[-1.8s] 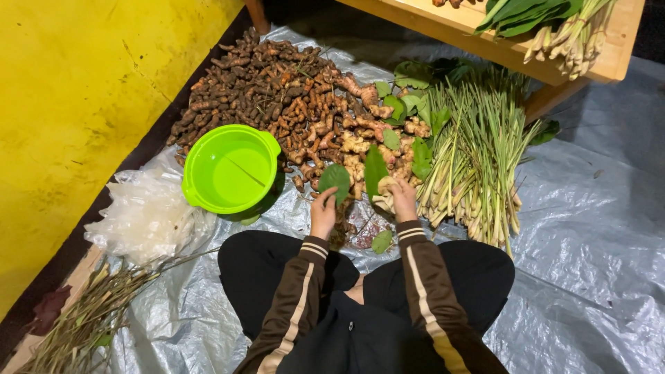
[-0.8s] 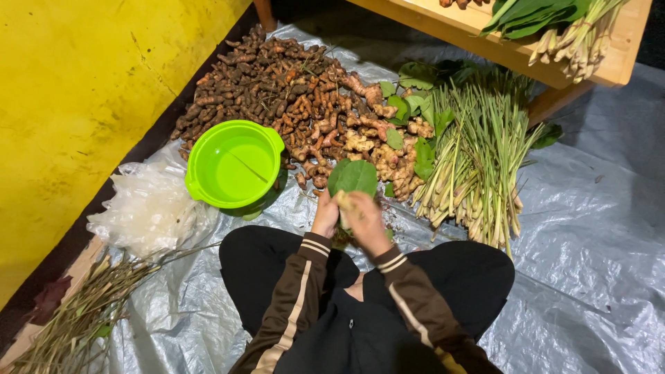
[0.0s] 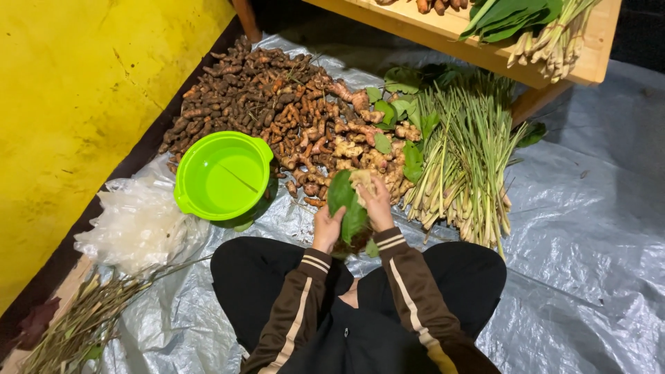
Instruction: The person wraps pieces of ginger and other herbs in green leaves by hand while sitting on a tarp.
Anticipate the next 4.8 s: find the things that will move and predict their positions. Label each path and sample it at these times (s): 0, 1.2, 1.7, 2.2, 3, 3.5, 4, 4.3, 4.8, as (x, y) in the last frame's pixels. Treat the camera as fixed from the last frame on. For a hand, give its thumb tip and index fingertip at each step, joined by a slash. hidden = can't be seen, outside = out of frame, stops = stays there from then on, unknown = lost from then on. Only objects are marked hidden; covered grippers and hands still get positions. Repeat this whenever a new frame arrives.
beige wiping cloth: (362, 184) (356, 221) (356, 221) (356, 221) (356, 221) (356, 221) (356, 221) (356, 221) (355, 201)
stack of green leaves: (346, 203) (343, 182) (349, 170) (357, 166) (349, 164) (333, 181) (315, 196) (314, 201) (310, 211)
small dark green leaf: hidden hidden hidden hidden (414, 137) (402, 148) (354, 242) stops
long bright green leaf: hidden hidden hidden hidden (426, 122) (420, 136) (364, 180) (373, 180) (376, 181)
left hand: (345, 206)/(346, 200) (337, 188)/(337, 182) (343, 174)/(345, 173) (351, 169)/(354, 172) (344, 168)/(347, 169) (326, 186)/(329, 184) (310, 203)/(311, 199) (309, 207)/(310, 202) (305, 219)/(304, 210)
right hand: (359, 183)/(366, 174) (377, 187)/(380, 183) (403, 129)/(412, 115) (405, 125)/(420, 110) (420, 109)/(423, 96) (424, 119)/(428, 110) (374, 160)/(388, 144) (356, 214)/(354, 210) (369, 194)/(368, 196)

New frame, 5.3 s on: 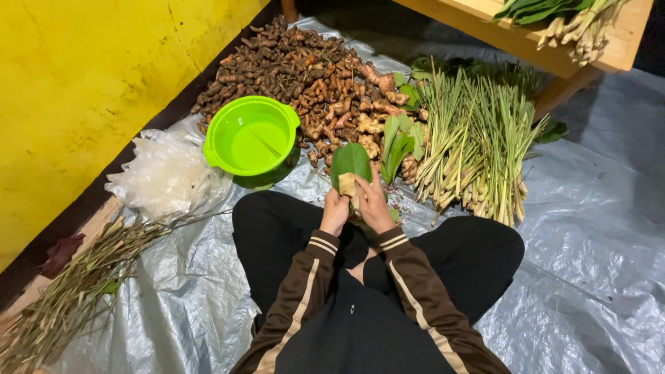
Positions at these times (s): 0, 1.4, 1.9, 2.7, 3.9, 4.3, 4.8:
beige wiping cloth: (349, 187) (386, 203) (378, 212) (378, 192) (359, 169) (354, 170) (385, 168)
stack of green leaves: (350, 166) (343, 171) (343, 169) (346, 175) (342, 180) (344, 189) (347, 175)
small dark green leaf: (373, 200) (373, 200) (366, 200) (364, 190) (338, 165) hidden hidden
left hand: (347, 194)/(349, 182) (346, 181)/(344, 177) (346, 179)/(345, 175) (344, 182)/(346, 181) (345, 178)/(351, 178) (352, 184)/(354, 180) (345, 180)/(342, 175)
right hand: (359, 186)/(352, 175) (376, 193)/(386, 195) (366, 202)/(380, 203) (380, 175)/(378, 174) (357, 168)/(362, 164) (354, 175)/(356, 165) (389, 160)/(389, 160)

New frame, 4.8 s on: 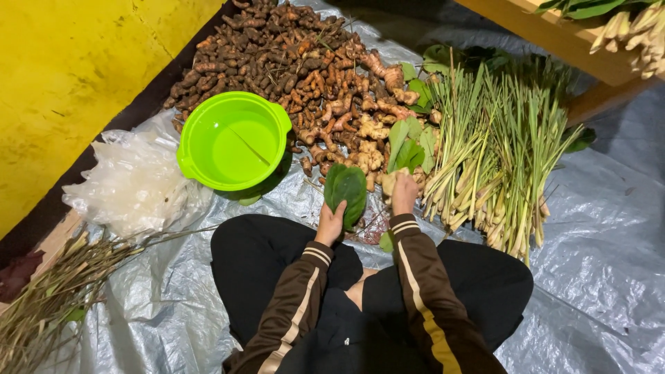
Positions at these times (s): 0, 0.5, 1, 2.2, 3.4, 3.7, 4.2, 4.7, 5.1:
beige wiping cloth: (390, 183) (390, 182) (356, 213) (347, 219) (367, 203) (362, 195) (351, 208) (366, 197) (360, 195)
stack of green leaves: (346, 192) (352, 195) (339, 182) (331, 180) (330, 191) (335, 189) (351, 187) (348, 190) (346, 191)
green leaf with pale underside: (398, 140) (403, 141) (345, 172) (325, 180) (315, 195) hidden hidden hidden hidden
left hand: (344, 200)/(341, 191) (346, 201)/(326, 175) (338, 192)/(336, 181) (335, 192)/(328, 187) (335, 200)/(327, 198) (345, 204)/(341, 191) (338, 201)/(340, 193) (344, 202)/(340, 188) (343, 199)/(347, 194)
right hand: (394, 173)/(394, 171) (393, 170)/(394, 160) (346, 205)/(346, 194) (344, 215)/(343, 209) (371, 183)/(368, 188) (360, 204)/(367, 180) (349, 216)/(346, 202) (366, 199)/(370, 188) (361, 198)/(356, 181)

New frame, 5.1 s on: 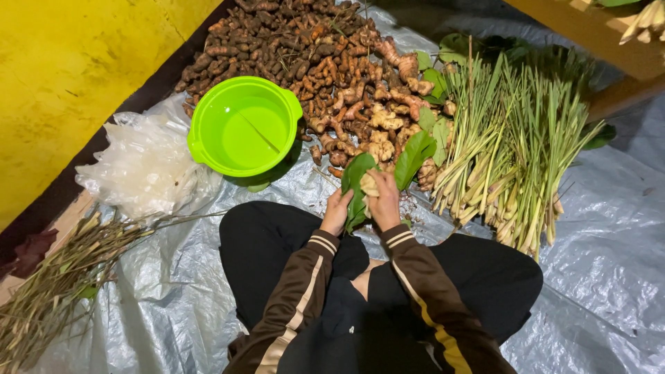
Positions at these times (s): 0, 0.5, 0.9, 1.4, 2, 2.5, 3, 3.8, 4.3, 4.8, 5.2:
beige wiping cloth: (370, 186) (361, 190) (378, 171) (400, 163) (398, 169) (368, 191) (370, 193) (404, 183) (383, 191) (360, 200) (361, 199)
stack of green leaves: (355, 182) (362, 175) (366, 198) (367, 189) (357, 178) (360, 171) (367, 177) (357, 182) (343, 177) (346, 173) (356, 178)
long bright green leaf: (415, 158) (415, 158) (415, 158) (421, 141) (369, 188) hidden hidden hidden hidden hidden hidden
oval green leaf: hidden hidden hidden hidden (401, 144) (407, 171) (407, 171) (404, 165) (370, 161) (348, 171) hidden
left hand: (352, 189)/(356, 184) (364, 200)/(365, 187) (370, 200)/(372, 194) (361, 192)/(357, 180) (352, 189)/(328, 164) (356, 188)/(355, 179) (363, 202)/(367, 189) (356, 195)/(351, 182) (347, 191)/(340, 177) (347, 187)/(344, 178) (360, 200)/(361, 188)
right hand: (371, 189)/(367, 171) (353, 191)/(357, 178) (373, 168)/(381, 154) (399, 163)/(411, 148) (400, 156)/(405, 147) (366, 188)/(367, 175) (366, 189)/(364, 177) (408, 190)/(412, 178) (378, 185)/(383, 174) (358, 195)/(358, 188) (356, 194)/(358, 186)

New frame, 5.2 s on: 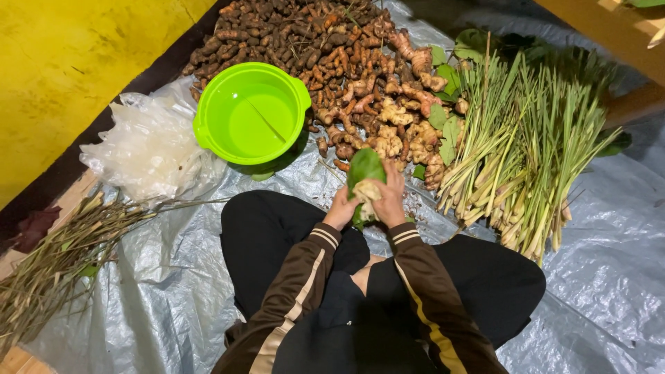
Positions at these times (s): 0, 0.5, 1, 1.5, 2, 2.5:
beige wiping cloth: (367, 194) (365, 182) (357, 198) (364, 194) (361, 192) (382, 176)
stack of green leaves: (364, 172) (358, 174) (361, 171) (367, 173) (361, 172) (367, 196)
left hand: (367, 195)/(367, 183) (355, 181)/(360, 179) (348, 179)/(356, 177) (366, 199)/(366, 180) (358, 190)/(359, 176) (364, 197)/(368, 188)
right hand: (362, 189)/(365, 181) (360, 188)/(364, 174) (354, 199)/(354, 188) (361, 197)/(359, 179) (355, 200)/(357, 179) (378, 182)/(385, 170)

